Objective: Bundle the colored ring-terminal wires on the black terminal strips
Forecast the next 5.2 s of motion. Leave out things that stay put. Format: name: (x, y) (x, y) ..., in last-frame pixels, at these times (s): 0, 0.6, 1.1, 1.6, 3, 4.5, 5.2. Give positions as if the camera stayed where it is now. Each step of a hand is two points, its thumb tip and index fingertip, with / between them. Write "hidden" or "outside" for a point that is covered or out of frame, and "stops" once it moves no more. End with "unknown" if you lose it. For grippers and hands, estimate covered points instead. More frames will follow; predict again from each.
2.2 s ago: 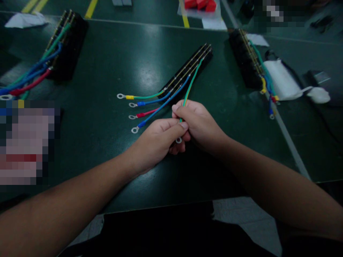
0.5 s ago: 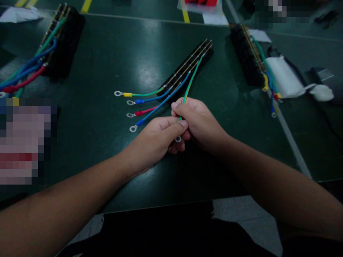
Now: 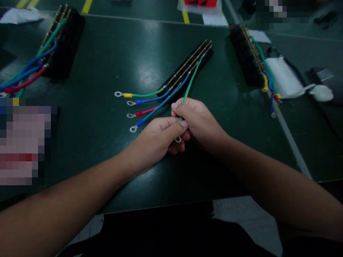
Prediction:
left hand: (190, 125)/(188, 139) (189, 124)/(189, 139) (191, 125)/(189, 138) (189, 124)/(189, 139) (189, 123)/(189, 139) (190, 122)/(188, 139) (184, 120)/(188, 132)
right hand: (167, 106)/(175, 113) (167, 106)/(175, 114) (167, 107)/(175, 114) (166, 107)/(175, 114) (167, 106)/(175, 115) (168, 106)/(175, 116) (169, 102)/(182, 116)

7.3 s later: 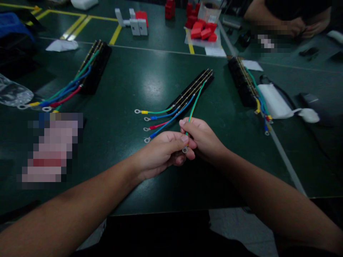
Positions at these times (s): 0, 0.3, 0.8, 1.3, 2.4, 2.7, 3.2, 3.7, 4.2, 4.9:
black terminal strip with colored wires: (189, 98) (188, 98) (188, 97) (188, 95) (188, 94) (187, 93) (197, 87) (224, 82) (233, 79) (235, 86)
left hand: (197, 141)/(193, 148) (194, 139)/(192, 148) (185, 141)/(180, 145) (181, 145)/(184, 139) (185, 143)/(181, 135) (179, 136)/(177, 136) (177, 135)/(171, 143) (178, 136)/(172, 144) (177, 137)/(173, 144) (161, 131)/(162, 131)
right hand: (177, 121)/(183, 132) (177, 121)/(180, 131) (180, 116)/(182, 124) (179, 118)/(184, 129) (186, 120)/(181, 107) (190, 116)/(182, 104) (200, 106)/(193, 94) (220, 96)/(219, 86) (222, 96)/(229, 91) (80, 87)/(68, 48)

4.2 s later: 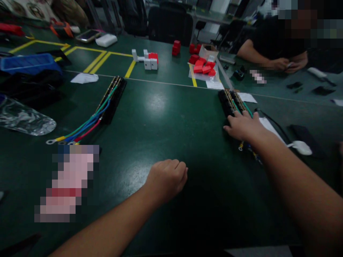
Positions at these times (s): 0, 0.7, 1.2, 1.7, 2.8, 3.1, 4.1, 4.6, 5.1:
black terminal strip with colored wires: (109, 105) (109, 105) (112, 105) (123, 104) (182, 132) (181, 136) (181, 135) (183, 126) (183, 126)
left hand: (185, 169)/(180, 175) (173, 170)/(175, 170) (148, 140)/(151, 140) (162, 145)/(161, 143) (169, 150)/(170, 147) (170, 145)/(167, 154) (176, 150)/(170, 164) (184, 152)/(177, 157) (179, 157)/(177, 158)
right hand: (224, 126)/(229, 121) (102, 121)/(96, 90) (81, 130)/(91, 120) (97, 118)/(105, 118) (175, 154)/(171, 151) (178, 166)/(172, 160) (176, 169)/(173, 147) (187, 147)/(191, 129) (186, 159)/(185, 149)

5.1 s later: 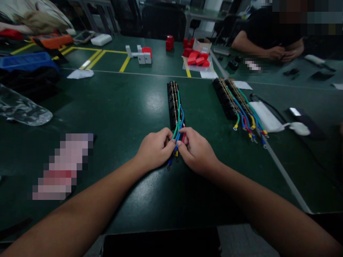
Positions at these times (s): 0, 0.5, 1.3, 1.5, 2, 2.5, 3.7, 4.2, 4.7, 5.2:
left hand: (173, 140)/(171, 142) (176, 142)/(176, 142) (181, 154)/(180, 149) (177, 151)/(178, 148) (182, 156)/(177, 150) (183, 154)/(175, 153) (182, 155)/(176, 155) stops
right hand: (179, 141)/(178, 134) (182, 132)/(187, 132) (173, 145)/(180, 138) (175, 143)/(180, 140) (175, 141)/(173, 139) (174, 144)/(173, 143) (173, 144)/(178, 148) stops

